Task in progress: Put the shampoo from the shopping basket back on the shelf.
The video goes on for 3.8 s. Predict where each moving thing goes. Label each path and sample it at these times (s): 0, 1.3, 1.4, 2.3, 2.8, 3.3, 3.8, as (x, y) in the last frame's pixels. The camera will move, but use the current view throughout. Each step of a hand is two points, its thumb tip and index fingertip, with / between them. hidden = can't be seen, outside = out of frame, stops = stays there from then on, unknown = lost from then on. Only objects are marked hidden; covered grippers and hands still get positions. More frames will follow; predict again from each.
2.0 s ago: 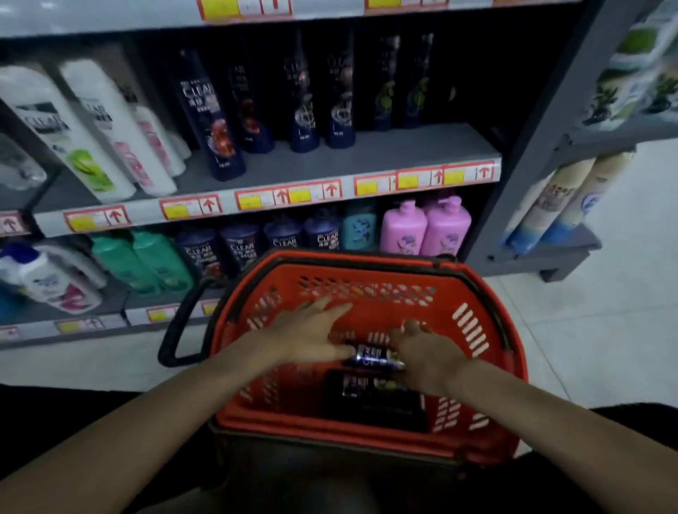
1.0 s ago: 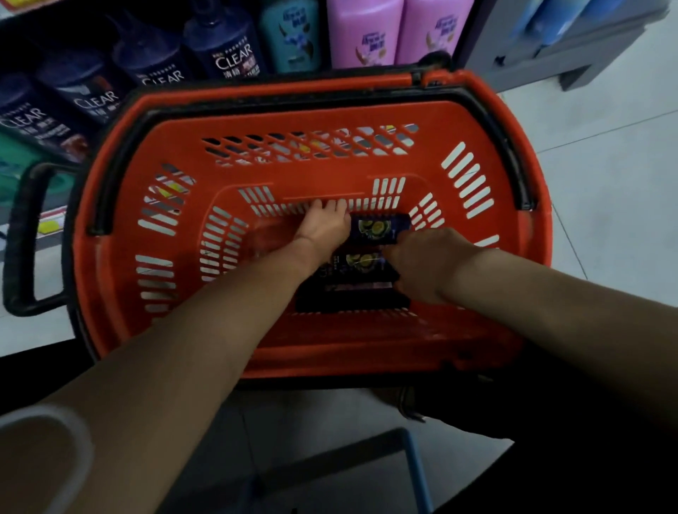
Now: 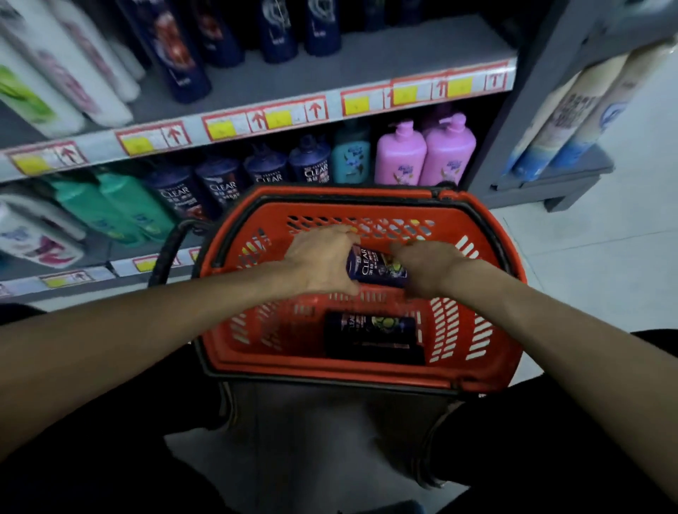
navy CLEAR shampoo bottle with lime label: (376, 267) (379, 192) (379, 188) (281, 87) (312, 52) (405, 126) (393, 276)
left hand: (359, 292)/(358, 244) (334, 136)/(346, 165) (336, 143)/(346, 167) (291, 101)/(291, 78) (320, 76)/(303, 35) (393, 150)/(382, 123) (340, 331)/(343, 328)
right hand: (408, 293)/(395, 253) (390, 219)/(360, 211) (389, 214)/(358, 208) (269, 159)/(306, 122) (293, 131)/(330, 103) (382, 193)/(411, 153) (407, 309)/(425, 289)

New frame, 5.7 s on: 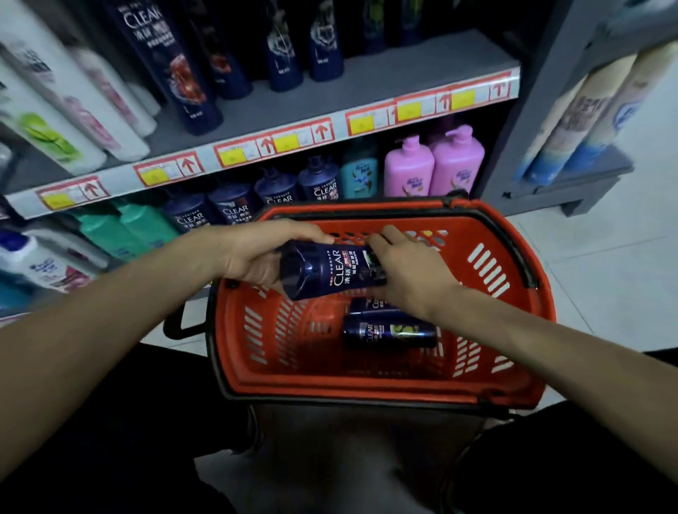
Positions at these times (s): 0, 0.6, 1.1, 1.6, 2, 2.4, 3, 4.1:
navy CLEAR shampoo bottle with silver emblem: (341, 268) (363, 204) (346, 168) (288, 95) (290, 37) (275, 12) (277, 28) (277, 28)
left hand: (337, 248)/(334, 254) (324, 163)/(343, 196) (328, 146)/(335, 160) (314, 123)/(304, 106) (294, 94)/(279, 51) (270, 69)/(252, 19) (284, 98)/(254, 50) (357, 314)/(373, 297)
right hand: (367, 292)/(370, 244) (361, 251)/(351, 223) (337, 211)/(337, 190) (275, 167)/(305, 121) (288, 117)/(311, 93) (268, 77)/(295, 38) (302, 112)/(316, 49) (407, 316)/(399, 290)

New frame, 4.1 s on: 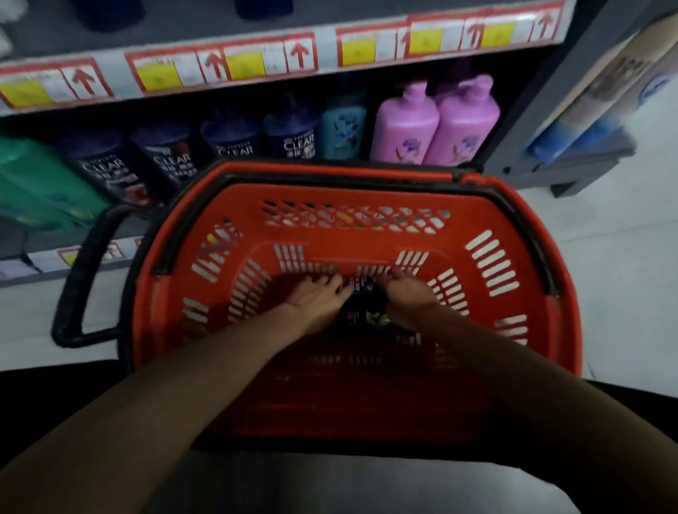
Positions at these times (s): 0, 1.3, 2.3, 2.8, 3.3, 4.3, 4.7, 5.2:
navy CLEAR shampoo bottle with lime label: (363, 295) (351, 248) (341, 119) (374, 170) (414, 110) outside outside outside
left hand: (329, 301)/(348, 280) (303, 246)/(277, 255) (328, 33)/(349, 70) (363, 98)/(344, 118) (400, 65)/(403, 26) outside outside outside
right hand: (387, 306)/(379, 274) (399, 277)/(395, 244) (343, 130)/(331, 97) (366, 194)/(355, 168) (418, 140)/(406, 104) outside outside outside

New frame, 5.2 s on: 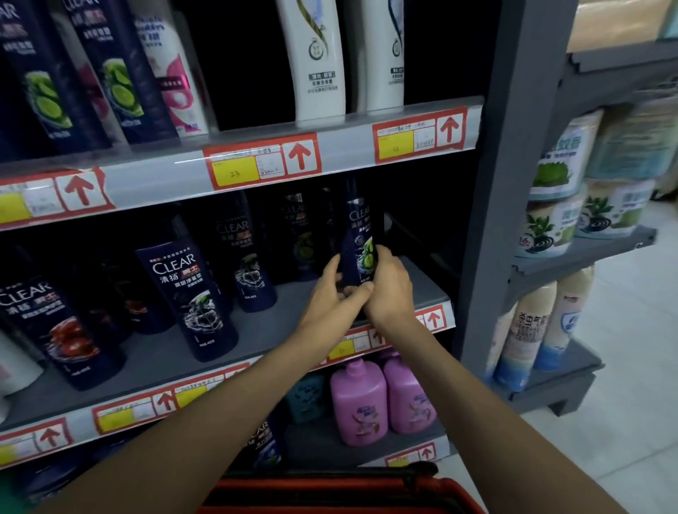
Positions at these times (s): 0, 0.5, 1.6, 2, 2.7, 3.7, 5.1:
navy CLEAR shampoo bottle with lime label: outside outside outside outside outside outside (296, 397)
left hand: (371, 285)/(345, 253) (340, 376)/(317, 291) outside outside outside outside/(275, 476) (328, 386)/(306, 381)
right hand: (358, 283)/(371, 253) (365, 359)/(378, 281) outside outside outside outside (293, 457)/(320, 404)

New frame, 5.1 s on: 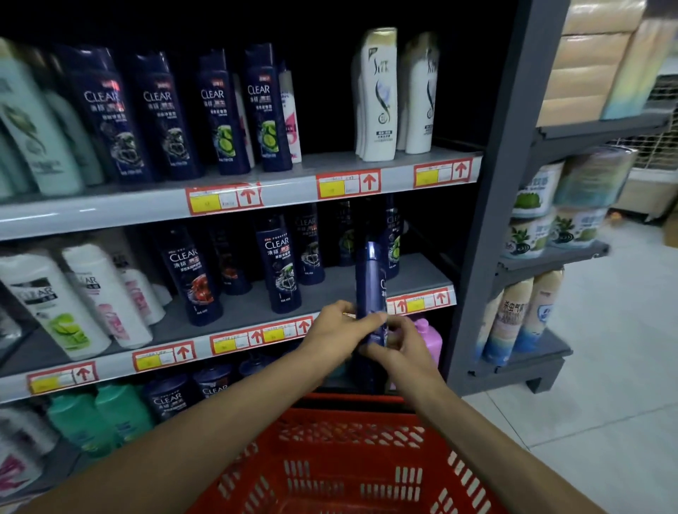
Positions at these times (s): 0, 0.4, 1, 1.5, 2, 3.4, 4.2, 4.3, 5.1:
navy CLEAR shampoo bottle with lime label: (371, 313) (368, 273) (369, 245) (352, 236) (356, 237) (354, 253) stops
left hand: (386, 311)/(370, 312) (379, 271)/(374, 272) (369, 252)/(361, 243) (357, 259)/(351, 251) (357, 261)/(346, 266) (305, 433)/(288, 362) outside/(249, 473) outside/(233, 477) outside/(163, 483)
right hand: (362, 351)/(375, 327) (359, 300)/(379, 280) (357, 275)/(369, 262) (359, 264)/(368, 246) (360, 269)/(374, 253) (380, 493)/(385, 393) outside/(407, 466) outside/(392, 461) (276, 507)/(255, 423)

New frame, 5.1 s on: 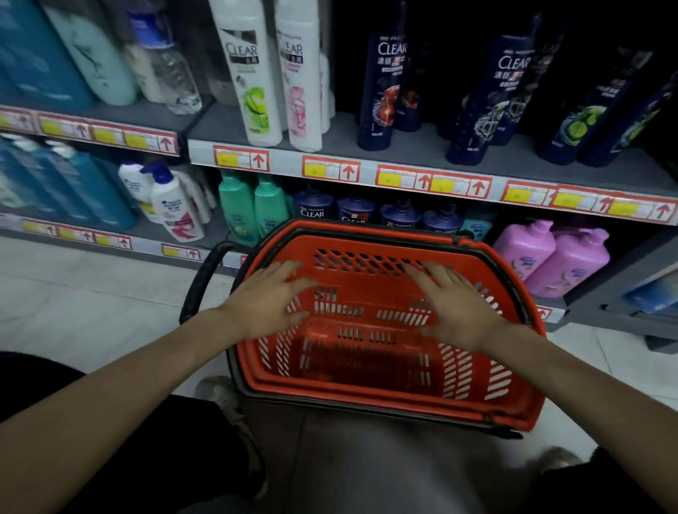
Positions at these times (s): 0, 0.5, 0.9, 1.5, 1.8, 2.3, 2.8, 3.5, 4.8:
white CLEAR shampoo bottle with lime label: (247, 72) (247, 72) (247, 72) (191, 47) (137, 78) (153, 142) (141, 135) (121, 124) (117, 126)
white CLEAR shampoo bottle with lime label: hidden hidden hidden (257, 54) (257, 54) (258, 54) (213, 50) (213, 50) (218, 49)
left hand: (308, 314)/(318, 277) (290, 172)/(283, 150) (262, 93)/(231, 79) (229, 74)/(197, 65) (175, 104)/(145, 88) (176, 171)/(154, 148) (167, 161)/(147, 139) (153, 149)/(130, 127) (141, 155)/(120, 132)
right hand: (412, 333)/(408, 261) (319, 195)/(344, 142) (264, 151)/(287, 128) (276, 127)/(273, 115) (255, 134)/(266, 109) (252, 106)/(289, 99) (238, 107)/(247, 97) (271, 88)/(300, 97) (206, 100)/(240, 100)

